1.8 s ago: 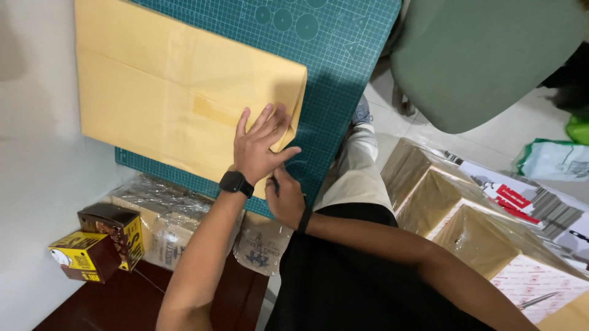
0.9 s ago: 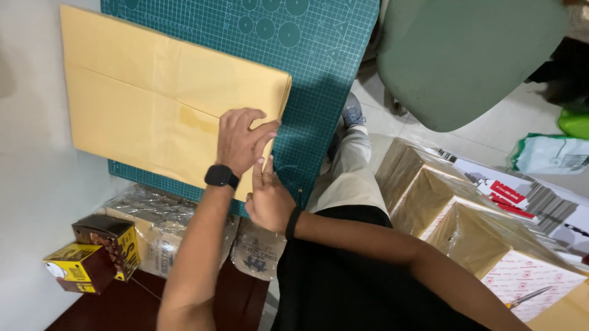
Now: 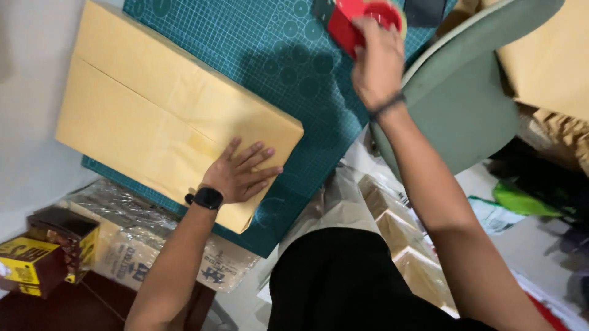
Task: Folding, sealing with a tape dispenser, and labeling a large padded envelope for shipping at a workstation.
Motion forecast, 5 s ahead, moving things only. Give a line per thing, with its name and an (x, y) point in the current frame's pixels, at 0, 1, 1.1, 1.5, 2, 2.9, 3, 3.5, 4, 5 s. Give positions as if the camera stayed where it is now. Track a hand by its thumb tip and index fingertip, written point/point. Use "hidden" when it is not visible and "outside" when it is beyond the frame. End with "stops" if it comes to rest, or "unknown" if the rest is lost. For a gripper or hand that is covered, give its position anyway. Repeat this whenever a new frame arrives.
large yellow padded envelope parcel: (175, 115) (178, 124) (182, 127) (184, 154) (185, 155) (180, 148) (179, 148) (178, 157) (182, 149) (183, 152)
red tape dispenser: (364, 23) (338, 145) (331, 154) (279, 221) (247, 251) (238, 259) (239, 260) (232, 268) (232, 240) (216, 240)
left hand: (269, 183)/(282, 168) (269, 179)/(285, 169) (271, 179)/(285, 169) (269, 184)/(282, 164) (268, 183)/(284, 162) (267, 182)/(283, 165) (266, 177)/(282, 164) (268, 173)/(284, 163) (269, 176)/(287, 164) (171, 226)/(163, 215)
right hand: (361, 57)/(355, 23) (345, 137)/(329, 118) (341, 149)/(331, 129) (286, 226)/(292, 202) (251, 256)/(252, 233) (242, 267)/(248, 244) (245, 269)/(250, 245) (236, 274)/(240, 251) (239, 238)/(236, 220) (210, 232)/(213, 223)

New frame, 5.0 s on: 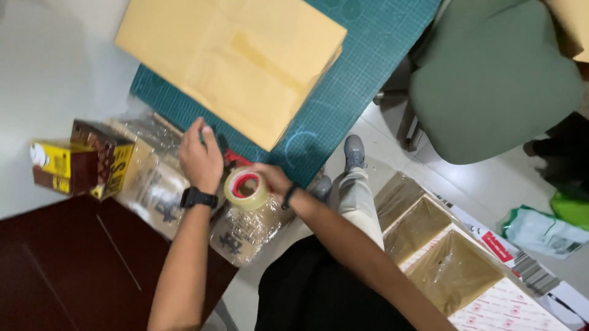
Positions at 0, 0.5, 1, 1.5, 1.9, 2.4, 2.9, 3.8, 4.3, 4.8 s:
large yellow padded envelope parcel: (230, 48) (228, 48) (240, 54) (240, 54) (240, 54) (240, 54) (240, 54) (240, 54) (240, 54) (264, 50)
red tape dispenser: (244, 181) (320, 200) (384, 190) (392, 75) (353, 98) (275, 190) (251, 198) (355, 106) (333, 67) outside
left hand: (206, 129)/(200, 118) (226, 108)/(255, 108) (365, 166)/(363, 159) (347, 3)/(343, 1) (317, 14)/outside (258, 125)/(257, 114) (212, 175)/(224, 171) (346, 148)/(341, 140) (201, 94)/(208, 91) (134, 43)/(141, 48)
right hand: (240, 167)/(243, 166) (320, 199)/(326, 180) (383, 210)/(385, 193) (393, 83)/(399, 61) (358, 103)/(361, 85) (277, 195)/(278, 175) (259, 189)/(251, 174) (387, 107)/(367, 116) (353, 91)/(339, 58) outside

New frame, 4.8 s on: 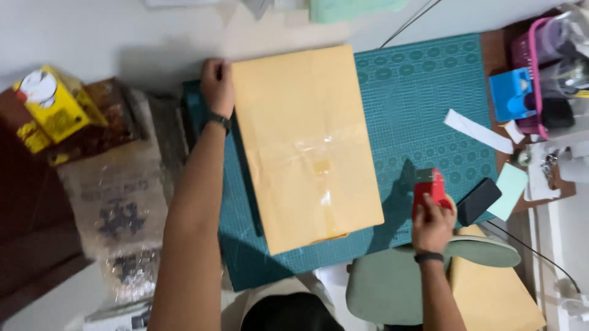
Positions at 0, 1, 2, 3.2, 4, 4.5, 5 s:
large yellow padded envelope parcel: (306, 149) (315, 171) (332, 181) (295, 168) (301, 173) (314, 165) (324, 166)
red tape dispenser: (431, 195) (425, 207) (429, 203) (266, 184) (331, 163) (448, 212) (438, 206)
left hand: (225, 62)/(226, 69) (204, 177)/(203, 177) (407, 230)/(398, 208) (240, 160)/(246, 158) (227, 128)/(216, 128) (408, 220)/(398, 192) (398, 201)/(401, 186)
right hand: (422, 206)/(428, 194) (392, 190)/(399, 184) (407, 216)/(424, 199) (289, 204)/(281, 182) (353, 182)/(336, 161) (463, 234)/(448, 210) (446, 223)/(438, 207)

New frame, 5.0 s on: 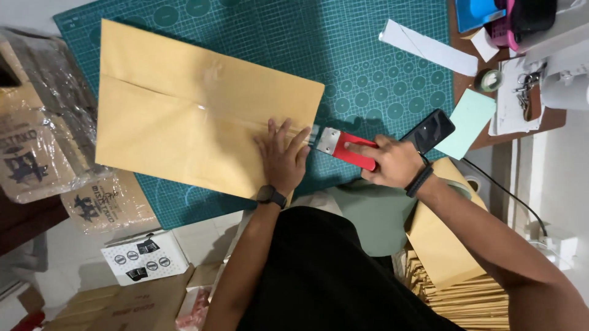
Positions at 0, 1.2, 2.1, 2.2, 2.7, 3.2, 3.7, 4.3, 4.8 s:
large yellow padded envelope parcel: (204, 110) (184, 115) (224, 116) (217, 113) (195, 113) (198, 125) (217, 132) (233, 141) (211, 157)
red tape dispenser: (348, 150) (239, 182) (358, 166) (360, 165) (347, 140) (363, 113) stops
marker pen: hidden hidden hidden hidden hidden hidden hidden (326, 164) (334, 199)
left hand: (308, 146)/(309, 128) (213, 157)/(225, 156) (125, 82)/(129, 86) (111, 79)/(111, 84) (322, 167)/(325, 150) (192, 84)/(183, 65) (126, 127)/(110, 110) (152, 179)/(142, 175) (217, 239)/(218, 232)
right hand: (365, 168)/(355, 151) (261, 200)/(243, 186) (370, 194)/(359, 162) (366, 190)/(361, 162) (342, 158)/(352, 143) (392, 95)/(392, 97) outside/(536, 3) (315, 153)/(322, 145) (326, 188)/(329, 176)

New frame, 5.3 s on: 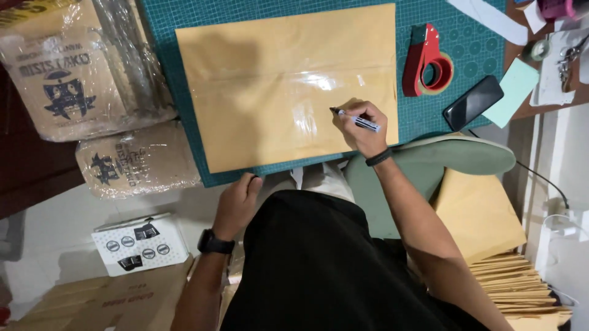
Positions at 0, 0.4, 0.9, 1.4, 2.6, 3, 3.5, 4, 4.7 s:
marker pen: (357, 120) (368, 116) (372, 115) (375, 122) (376, 120) (391, 121) (391, 157) (405, 136) outside
left hand: (258, 177)/(258, 180) (253, 170)/(252, 181) (264, 169)/(261, 180) (270, 165)/(267, 172) (273, 171)/(268, 179) (282, 169)/(276, 173) (356, 175)/(345, 157) (378, 149)/(368, 146) (320, 95)/(294, 68)
right hand: (336, 114)/(344, 111) (345, 109)/(352, 108) (348, 107)/(356, 108) (355, 117)/(363, 117) (356, 112)/(364, 114) (371, 112)/(379, 115) (360, 164)/(370, 153) (396, 148)/(397, 136) outside

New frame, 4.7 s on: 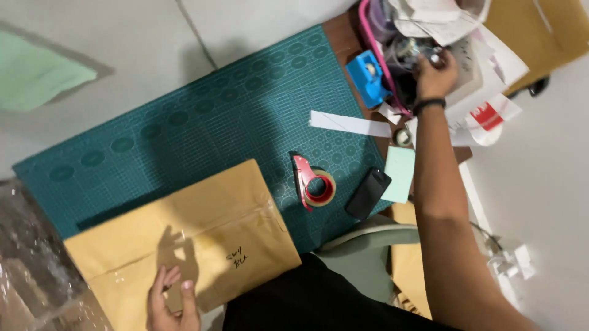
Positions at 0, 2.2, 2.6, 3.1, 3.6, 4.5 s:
large yellow padded envelope parcel: (184, 250) outside outside outside outside outside
left hand: (188, 282)/(160, 266) outside outside outside outside outside

